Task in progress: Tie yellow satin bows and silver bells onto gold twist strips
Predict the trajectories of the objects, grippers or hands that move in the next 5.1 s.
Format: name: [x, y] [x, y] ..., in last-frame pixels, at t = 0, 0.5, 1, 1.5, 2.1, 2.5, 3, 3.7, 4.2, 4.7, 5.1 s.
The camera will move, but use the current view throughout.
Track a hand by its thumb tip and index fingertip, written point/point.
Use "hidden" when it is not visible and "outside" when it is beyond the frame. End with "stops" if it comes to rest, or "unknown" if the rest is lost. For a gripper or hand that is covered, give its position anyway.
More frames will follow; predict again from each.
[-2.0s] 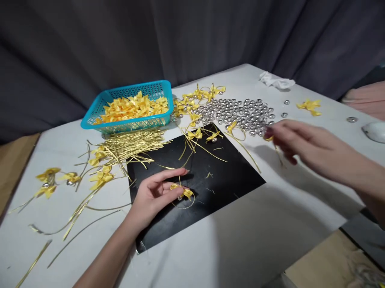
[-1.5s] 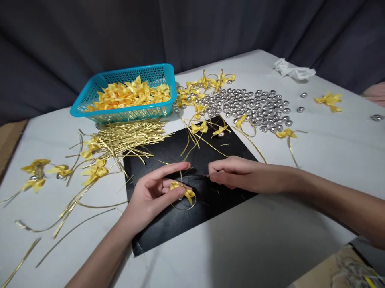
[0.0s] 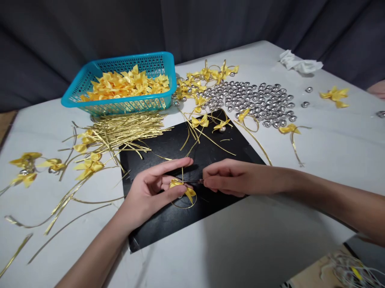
pink thread snips: [200, 182] [198, 180] [196, 182] [196, 183] [196, 183] [213, 160] [209, 158] [201, 155] stops
yellow bow with bell and gold loop: [183, 190] [183, 187] [184, 189] [184, 188] [184, 189] [181, 185] [180, 183] [195, 173] [193, 171] [201, 179] [202, 178]
left hand: [189, 187]/[189, 161] [187, 185]/[186, 156] [188, 186]/[188, 157] [188, 186]/[188, 157] [187, 186]/[188, 156] [186, 186]/[187, 151] [185, 184]/[184, 149] [198, 185]/[194, 171] [197, 185]/[194, 178] [200, 191]/[203, 187] [203, 194]/[212, 192]
right hand: [198, 187]/[217, 192] [196, 183]/[216, 193] [195, 187]/[209, 198] [196, 185]/[213, 197] [197, 185]/[214, 196] [213, 165]/[216, 158] [179, 182]/[180, 178] [193, 172]/[200, 170] [194, 172]/[191, 164] [193, 171]/[198, 170] [195, 167]/[203, 174]

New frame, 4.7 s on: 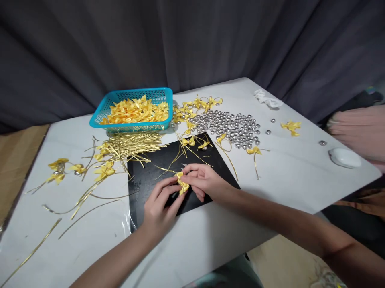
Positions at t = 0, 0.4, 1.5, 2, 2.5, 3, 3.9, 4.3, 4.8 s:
yellow bow with bell and gold loop: [182, 183] [183, 183] [174, 177] [175, 178] [175, 184] [173, 188] [175, 190] stops
left hand: [182, 191]/[183, 188] [183, 194]/[188, 192] [171, 182]/[171, 187] [176, 179]/[178, 185] [173, 182]/[171, 197] [171, 185]/[170, 198] [170, 184]/[173, 200] [171, 184]/[172, 202] [172, 184]/[173, 204]
right hand: [177, 178]/[182, 177] [178, 175]/[184, 180] [177, 182]/[177, 174] [181, 184]/[177, 183] [176, 192]/[179, 182] [173, 196]/[181, 177] [175, 187]/[183, 187] [174, 201]/[179, 184] [174, 200]/[180, 184]

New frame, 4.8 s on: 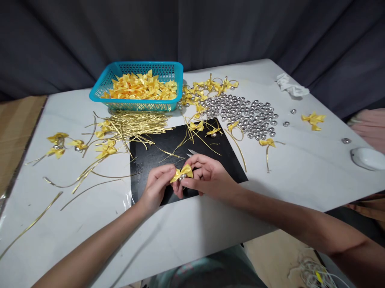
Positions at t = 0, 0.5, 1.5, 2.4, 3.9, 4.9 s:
yellow bow with bell and gold loop: [182, 174] [182, 174] [183, 172] [184, 176] [207, 93] hidden
left hand: [178, 168]/[177, 188] [177, 168]/[176, 187] [180, 166]/[179, 185] [182, 167]/[180, 185] [208, 97]/[206, 98] [221, 92]/[218, 105]
right hand: [179, 185]/[186, 169] [179, 184]/[186, 168] [181, 175]/[182, 170] [184, 168]/[187, 170] unknown

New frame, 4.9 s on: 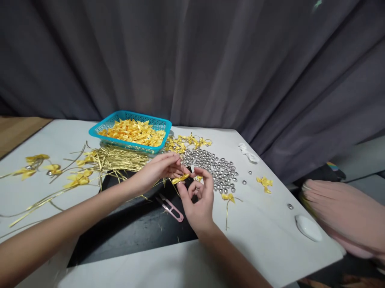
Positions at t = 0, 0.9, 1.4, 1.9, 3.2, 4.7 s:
yellow bow with bell and gold loop: [182, 178] [178, 183] [180, 187] [182, 186] [189, 189] [187, 183]
left hand: [182, 156]/[179, 164] [176, 158]/[178, 168] [180, 168]/[181, 177] [180, 172]/[187, 176] [177, 181]/[180, 195] [167, 176]/[169, 187]
right hand: [180, 185]/[192, 171] [181, 189]/[180, 184] [181, 191]/[181, 189] [185, 192]/[186, 184] [191, 191]/[189, 186] [190, 188]/[191, 181]

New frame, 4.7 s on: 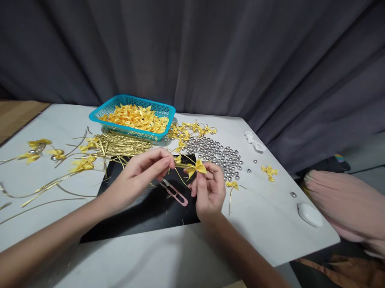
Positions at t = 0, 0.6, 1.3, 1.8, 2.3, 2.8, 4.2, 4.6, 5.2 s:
yellow bow with bell and gold loop: [195, 169] [183, 171] [183, 172] [183, 177] [183, 177] [179, 171] hidden hidden hidden
yellow bow on gold strip: [177, 159] [177, 159] [177, 159] [177, 159] [177, 159] [177, 159] [176, 159] [183, 147] [183, 164]
left hand: [174, 161]/[176, 173] [183, 169]/[179, 180] [179, 168]/[176, 180] [179, 172]/[177, 185] [180, 171]/[177, 184] [176, 164]/[172, 178] [175, 155]/[172, 153] [182, 139]/[180, 149] [177, 148]/[174, 163]
right hand: [197, 174]/[198, 167] [182, 181]/[184, 175] [181, 186]/[188, 176] [184, 184]/[187, 177] [181, 184]/[187, 178] [191, 171]/[194, 155] [203, 157]/[204, 157] unknown

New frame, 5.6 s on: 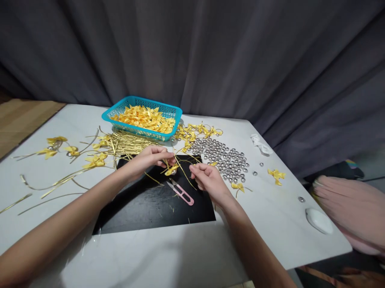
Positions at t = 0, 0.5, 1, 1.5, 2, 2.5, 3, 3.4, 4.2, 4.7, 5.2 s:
yellow bow on gold strip: [171, 169] [188, 145] [186, 148] [186, 148] [186, 148] [186, 148] [186, 148] [186, 148] [186, 148] [186, 148] hidden
gold twist strip: [187, 178] [188, 177] [188, 177] [173, 184] [154, 193] [149, 190] [151, 189] [138, 194] [136, 217] [152, 201] [153, 202]
small yellow bow with bell: [196, 168] [196, 168] [196, 168] [196, 168] [196, 168] [196, 168] [196, 168] [196, 168] [196, 168] [196, 170] [183, 150]
left hand: [176, 154]/[171, 162] [194, 139]/[193, 140] [82, 129]/[95, 142] [155, 196]/[163, 176] [139, 189]/[128, 209] [116, 170]/[113, 185] [139, 188]/[146, 183] [145, 205]/[148, 211] [143, 211]/[148, 215] [147, 203]/[149, 206] [147, 201]/[150, 205]
right hand: [189, 164]/[195, 178] [195, 160]/[197, 173] [193, 165]/[191, 165] [185, 171]/[181, 172] [165, 201]/[167, 205] [164, 204]/[167, 208] [149, 199]/[150, 193] [137, 191]/[136, 195] [142, 214]/[140, 216] [197, 169]/[195, 170] [178, 150]/[180, 144]

